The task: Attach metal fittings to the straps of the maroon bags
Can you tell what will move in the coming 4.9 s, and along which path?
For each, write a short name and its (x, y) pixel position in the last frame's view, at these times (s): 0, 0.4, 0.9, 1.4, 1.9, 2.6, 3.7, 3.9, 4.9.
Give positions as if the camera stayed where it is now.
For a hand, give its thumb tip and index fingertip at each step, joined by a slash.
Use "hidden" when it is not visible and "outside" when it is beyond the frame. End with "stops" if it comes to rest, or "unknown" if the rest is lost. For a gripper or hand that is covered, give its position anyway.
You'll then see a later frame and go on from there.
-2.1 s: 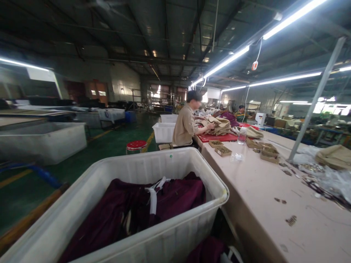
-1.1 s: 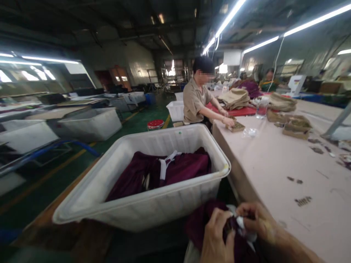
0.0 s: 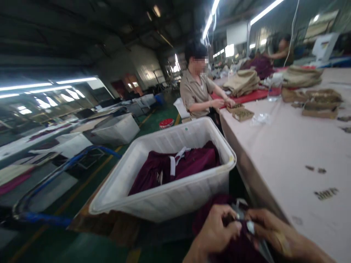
maroon bag with white-wrapped strap: (225, 230) (213, 222) (248, 256) (249, 251) (248, 250) (218, 208) (236, 252) (232, 252) (229, 258)
left hand: (243, 226)/(242, 224) (246, 237)/(248, 230) (255, 229)/(255, 235) (259, 222)/(259, 229) (259, 224)/(260, 230) (244, 214)/(243, 215) (243, 228)/(247, 227) (238, 232)/(245, 231) (233, 239)/(234, 228)
right hand: (248, 227)/(248, 233) (249, 231)/(253, 231) (261, 230)/(260, 225) (263, 225)/(259, 217) (264, 226)/(262, 219) (249, 217)/(248, 213) (265, 227)/(260, 219) (266, 227)/(262, 224) (256, 226)/(252, 216)

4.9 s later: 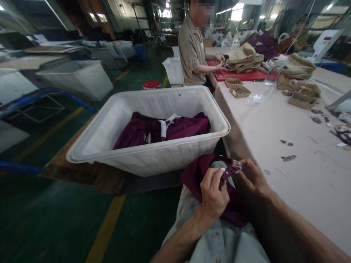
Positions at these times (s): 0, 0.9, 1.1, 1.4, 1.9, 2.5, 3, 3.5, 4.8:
maroon bag with white-wrapped strap: (217, 193) (201, 197) (200, 201) (199, 203) (210, 203) (220, 214) (229, 195) (241, 197) (247, 237)
left hand: (224, 180)/(227, 172) (247, 208)/(237, 188) (260, 211)/(252, 200) (274, 215)/(266, 207) (255, 196)/(255, 186) (267, 191)/(271, 191) (232, 118)/(237, 114) (265, 140)/(267, 125) (240, 146)/(245, 144)
right hand: (239, 174)/(237, 167) (244, 146)/(238, 138) (266, 141)/(252, 126) (256, 151)/(239, 127) (258, 144)/(248, 140) (248, 128)/(238, 127) (256, 188)/(234, 167) (252, 212)/(240, 175) (298, 201)/(283, 177)

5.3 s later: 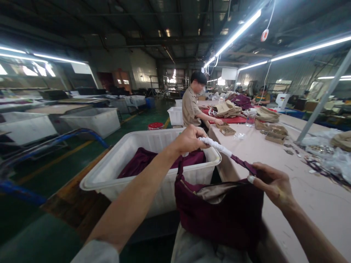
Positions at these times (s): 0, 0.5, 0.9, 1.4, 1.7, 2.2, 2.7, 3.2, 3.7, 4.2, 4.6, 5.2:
maroon bag with white-wrapped strap: (222, 213) (212, 241) (220, 223) (214, 197) (215, 193) (213, 196) (211, 207) (203, 198) (201, 196) (212, 211) stops
left hand: (208, 147)/(209, 146) (193, 142)/(189, 145) (221, 177)/(222, 178) (231, 177)/(234, 181) (234, 181)/(237, 191) (230, 178)/(231, 181) (230, 184)/(232, 186) (227, 180)/(228, 183) (229, 180)/(230, 183) (232, 185)/(233, 182) stops

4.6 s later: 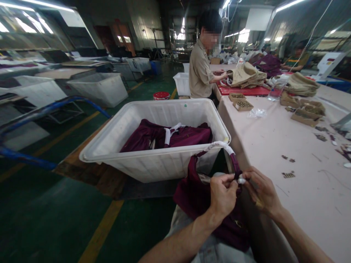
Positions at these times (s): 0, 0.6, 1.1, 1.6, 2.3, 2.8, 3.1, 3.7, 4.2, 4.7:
maroon bag with white-wrapped strap: (210, 208) (211, 208) (210, 208) (203, 208) (195, 196) (200, 195) (211, 205) (213, 209) (212, 215) (216, 194)
left hand: (239, 181)/(242, 177) (238, 185)/(241, 181) (237, 187)/(232, 177) (240, 187)/(241, 186) (232, 179)/(231, 183) (230, 176)/(232, 186) (234, 179)/(236, 185) (234, 180)/(234, 183) (236, 187)/(234, 185) (207, 163)/(203, 157)
right hand: (245, 181)/(243, 182) (242, 180)/(244, 170) (241, 180)/(242, 169) (242, 182)/(241, 173) (239, 185)/(239, 175) (240, 185)/(235, 180) (240, 186)/(237, 184) (240, 187)/(241, 186) (242, 187)/(242, 178) (242, 187)/(243, 185)

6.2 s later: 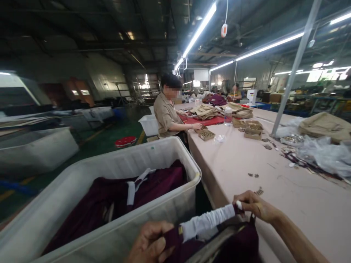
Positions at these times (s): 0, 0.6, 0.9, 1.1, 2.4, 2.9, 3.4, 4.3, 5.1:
maroon bag with white-wrapped strap: (225, 248) (217, 261) outside (216, 262) outside outside outside outside outside
right hand: (238, 204)/(240, 215) (270, 185)/(268, 185) (265, 176)/(267, 174) (260, 173)/(262, 172) (261, 174)/(266, 175) unknown

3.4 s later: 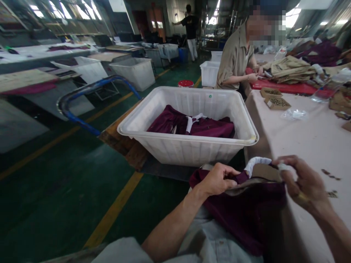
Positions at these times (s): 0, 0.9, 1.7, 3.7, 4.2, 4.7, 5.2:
maroon bag with white-wrapped strap: (247, 208) (248, 210) (241, 210) (257, 186) (245, 202) (241, 188) (235, 204)
left hand: (241, 187)/(246, 180) (239, 174)/(238, 175) (240, 176)/(240, 167) (244, 163)/(242, 158) (241, 172)/(241, 168) (232, 174)/(231, 171) (238, 173)/(236, 169)

